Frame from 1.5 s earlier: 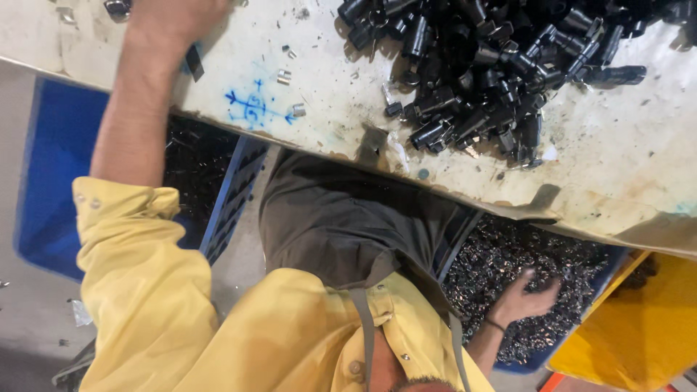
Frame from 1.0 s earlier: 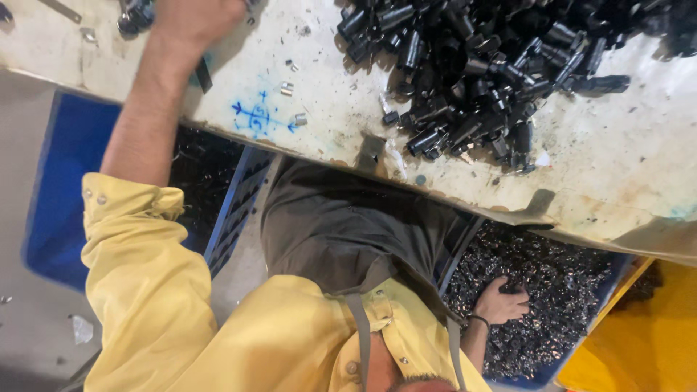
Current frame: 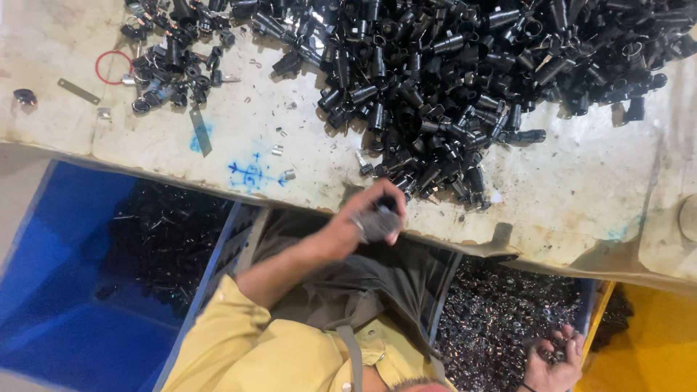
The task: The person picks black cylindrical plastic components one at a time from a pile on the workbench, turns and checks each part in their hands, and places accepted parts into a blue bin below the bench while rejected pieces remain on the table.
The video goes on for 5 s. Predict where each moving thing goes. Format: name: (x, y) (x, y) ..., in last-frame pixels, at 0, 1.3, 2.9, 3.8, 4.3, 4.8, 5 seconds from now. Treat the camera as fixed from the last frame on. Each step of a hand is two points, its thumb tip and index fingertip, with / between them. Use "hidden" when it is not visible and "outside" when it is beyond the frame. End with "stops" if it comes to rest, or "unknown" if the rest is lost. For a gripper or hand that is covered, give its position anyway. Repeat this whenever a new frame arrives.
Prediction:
black cylindrical lock housing: (384, 207) (403, 270) hidden hidden hidden hidden hidden
black cylindrical lock housing: hidden hidden hidden (400, 168) (363, 205) (369, 244) (377, 250)
handful of small black switch inserts: (555, 350) (428, 275) (426, 253) (437, 240) (437, 248) hidden hidden
left hand: (395, 223)/(396, 212) (401, 288)/(410, 256) unknown
right hand: (586, 336)/(587, 326) (425, 278)/(435, 263) (436, 235)/(426, 211) (449, 217)/(443, 209) (447, 226)/(441, 220) (392, 260)/(392, 251) (392, 264)/(394, 255)

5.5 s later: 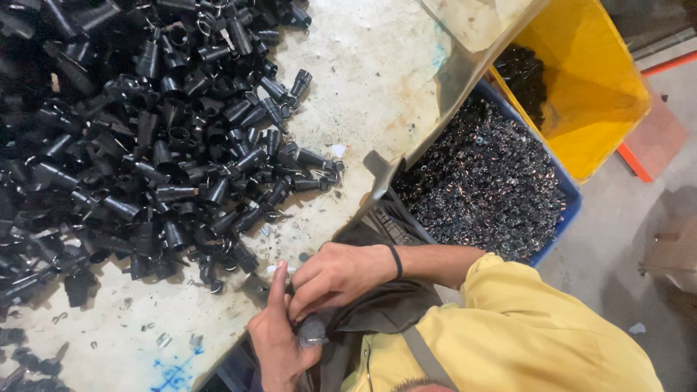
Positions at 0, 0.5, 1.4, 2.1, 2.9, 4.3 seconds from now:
black cylindrical lock housing: hidden hidden (230, 241) (289, 286) (293, 302) hidden
handful of small black switch inserts: hidden (316, 258) (346, 219) (315, 262) hidden (313, 216)
left hand: (313, 326)/(276, 266) (205, 366)/(185, 390) (255, 240)/(224, 235) (302, 293)/(274, 266) (310, 305)/(262, 259) outside
right hand: (310, 317)/(298, 320) (295, 234)/(276, 231) (350, 203)/(331, 199) (309, 265)/(306, 255) (301, 296)/(294, 292) (308, 188)/(296, 191)

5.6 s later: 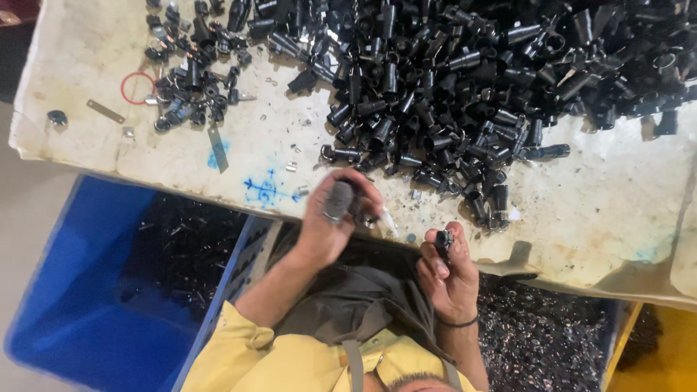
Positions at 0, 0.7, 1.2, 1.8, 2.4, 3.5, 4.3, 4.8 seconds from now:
black cylindrical lock housing: (354, 199) (392, 276) hidden hidden hidden hidden hidden hidden
black cylindrical lock housing: hidden hidden hidden (349, 166) (370, 267) hidden hidden hidden
black cylindrical lock housing: hidden hidden hidden hidden hidden hidden (343, 187) (390, 257)
handful of small black switch inserts: (443, 243) (453, 242) (460, 241) (459, 265) hidden (465, 242) (441, 237) hidden
left hand: (355, 195)/(358, 182) (389, 288)/(424, 224) (229, 252)/(216, 243) (344, 174)/(350, 150) (374, 274)/(387, 234) (232, 247)/(220, 239) (359, 185)/(356, 177) (393, 275)/(414, 229)
right hand: (461, 242)/(454, 233) (398, 275)/(399, 265) (481, 234)/(467, 217) (474, 267)/(467, 249) (389, 278)/(386, 268) (482, 236)/(462, 218) (456, 242)/(446, 225) (402, 263)/(404, 256)

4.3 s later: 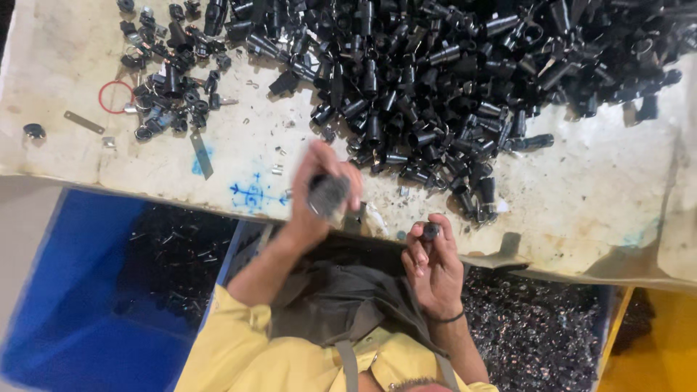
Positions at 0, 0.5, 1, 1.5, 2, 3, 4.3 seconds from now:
black cylindrical lock housing: (326, 187) (380, 255) (350, 251) hidden hidden hidden hidden
black cylindrical lock housing: hidden hidden hidden hidden (480, 140) (476, 175) (387, 263)
handful of small black switch inserts: hidden hidden hidden hidden hidden (504, 313) (418, 258)
left hand: (342, 184)/(339, 176) (384, 272)/(402, 225) (338, 268)/(341, 230) (273, 232)/(236, 214) (456, 193)/(492, 171) (482, 194)/(492, 169) (396, 271)/(400, 245)
right hand: (445, 236)/(435, 220) (391, 259)/(393, 252) (385, 259)/(383, 247) (543, 261)/(578, 254) (514, 307)/(561, 334) (499, 290)/(517, 296) (435, 251)/(423, 236)

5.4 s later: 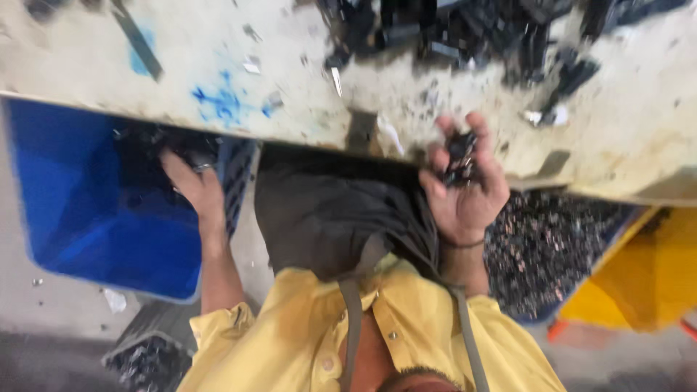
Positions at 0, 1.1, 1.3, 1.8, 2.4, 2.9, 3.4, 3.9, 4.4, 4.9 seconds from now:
black cylindrical lock housing: hidden hidden hidden (341, 70) (396, 194) hidden hidden hidden hidden hidden
black cylindrical lock housing: hidden hidden hidden hidden hidden hidden hidden (384, 47) (400, 181) (399, 175)
handful of small black switch inserts: (460, 159) (449, 165) (442, 180) (451, 187) (467, 161) (480, 138) (444, 169) (455, 183) (430, 205) (426, 181)
left hand: (214, 155)/(177, 136) (357, 23)/outside (360, 7)/outside (369, 93)/(376, 46) (400, 211)/(451, 143) (225, 151)/(197, 129) (385, 89)/(396, 34) (383, 57)/(389, 26) (406, 195)/(413, 160) (381, 165)/(398, 139)
right hand: (481, 156)/(468, 130) (473, 140)/(460, 137) (462, 162)/(451, 154) (465, 173)/(463, 159) (409, 195)/(412, 187) (503, 135)/(498, 113) (467, 148)/(445, 133) (476, 170)/(464, 152) (437, 212)/(455, 203) (427, 167)/(423, 155)

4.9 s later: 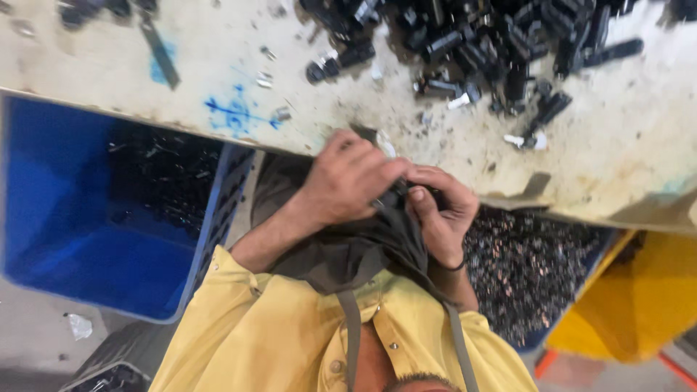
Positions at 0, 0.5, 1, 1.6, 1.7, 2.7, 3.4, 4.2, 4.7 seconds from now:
black cylindrical lock housing: hidden (247, 89) (371, 191) (381, 232) (377, 230) hidden hidden hidden hidden
black cylindrical lock housing: (355, 54) (355, 54) (355, 54) hidden hidden (373, 69) (381, 218) hidden hidden
handful of small black switch inserts: (422, 196) (418, 179) (422, 193) hidden hidden (430, 194) (434, 185) (439, 176) (421, 199)
left hand: (380, 181)/(397, 156) (281, 83)/(257, 50) (386, 204)/(392, 171) (379, 249)/(422, 175) (370, 247)/(410, 176) (361, 95)/(370, 58) (386, 234)/(421, 167) (253, 147)/(226, 118) (282, 31)/(255, 11)
right hand: (422, 183)/(419, 173) (433, 166)/(416, 146) (439, 194)/(433, 167) (391, 237)/(391, 221) (387, 232)/(384, 219) (446, 197)/(443, 186) (399, 232)/(397, 215) (457, 172)/(436, 164) (439, 190)/(428, 176)

